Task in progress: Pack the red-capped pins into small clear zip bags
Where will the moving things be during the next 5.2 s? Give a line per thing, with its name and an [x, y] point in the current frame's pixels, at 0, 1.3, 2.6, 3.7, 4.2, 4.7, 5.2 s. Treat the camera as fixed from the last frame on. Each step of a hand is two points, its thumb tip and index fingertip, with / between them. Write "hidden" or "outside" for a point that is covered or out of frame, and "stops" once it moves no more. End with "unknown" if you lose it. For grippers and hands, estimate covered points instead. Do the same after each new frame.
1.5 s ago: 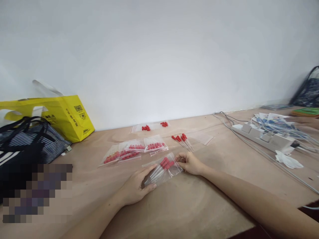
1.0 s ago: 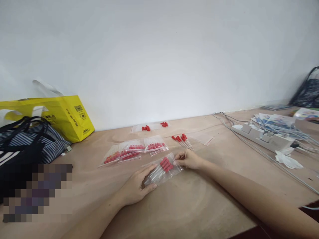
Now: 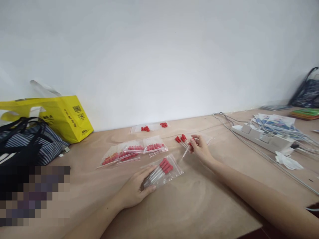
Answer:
clear zip bag filled with red-capped pins: [162, 173] [163, 173] [176, 159] [175, 155] stops
red-capped pin: [187, 150] [169, 174] hidden hidden hidden hidden hidden
left hand: [154, 186]/[158, 166] [154, 187]/[160, 168] [171, 172]/[172, 168] [171, 163]/[173, 163] [176, 163]/[178, 165] [171, 163]/[173, 164] [169, 163]/[171, 164]
right hand: [190, 138]/[191, 137] [176, 173]/[176, 174] [189, 167]/[187, 168] [184, 162]/[185, 164] [181, 164]/[180, 164] [183, 163]/[181, 164] [180, 163]/[179, 164]

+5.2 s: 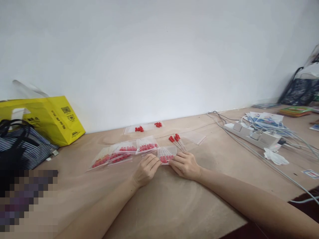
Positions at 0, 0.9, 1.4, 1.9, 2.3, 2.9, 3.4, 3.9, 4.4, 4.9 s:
clear zip bag filled with red-capped pins: [166, 156] [161, 142] stops
small clear zip bag: [196, 137] [196, 137] [193, 138] [163, 147] [151, 171] [148, 173] [149, 175] [151, 174] [151, 174] [154, 174]
red-capped pin: hidden hidden hidden hidden [179, 142] [179, 142] [179, 142] [179, 142] [179, 141] [175, 153]
left hand: [161, 164]/[163, 165] [147, 155]/[150, 149] [144, 164]/[149, 157] [135, 164]/[139, 154] [151, 185]/[154, 168] [150, 186]/[153, 171] [154, 191]/[153, 163] [153, 187]/[152, 166] stops
right hand: [171, 164]/[171, 164] [168, 140]/[167, 142] [190, 140]/[194, 141] [173, 151]/[173, 153] [168, 165]/[167, 166] [170, 189]/[161, 177] [171, 198]/[159, 186] [175, 139]/[179, 140] [176, 137]/[179, 139] [181, 142]/[185, 141]

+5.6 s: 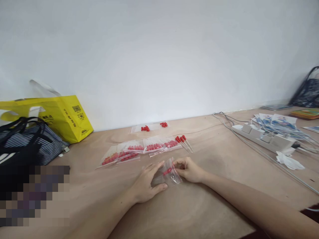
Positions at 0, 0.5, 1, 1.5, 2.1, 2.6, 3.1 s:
red-capped pin: [187, 142] [187, 142] [188, 141] [189, 153] [172, 170] [167, 173] [167, 173]
left hand: [165, 185]/[166, 163] [156, 186]/[158, 167] stops
right hand: [171, 173]/[170, 172] [180, 153]/[179, 155] [181, 132]/[183, 132] [193, 145]/[193, 144] [177, 169]/[178, 167] [184, 139]/[185, 139] unknown

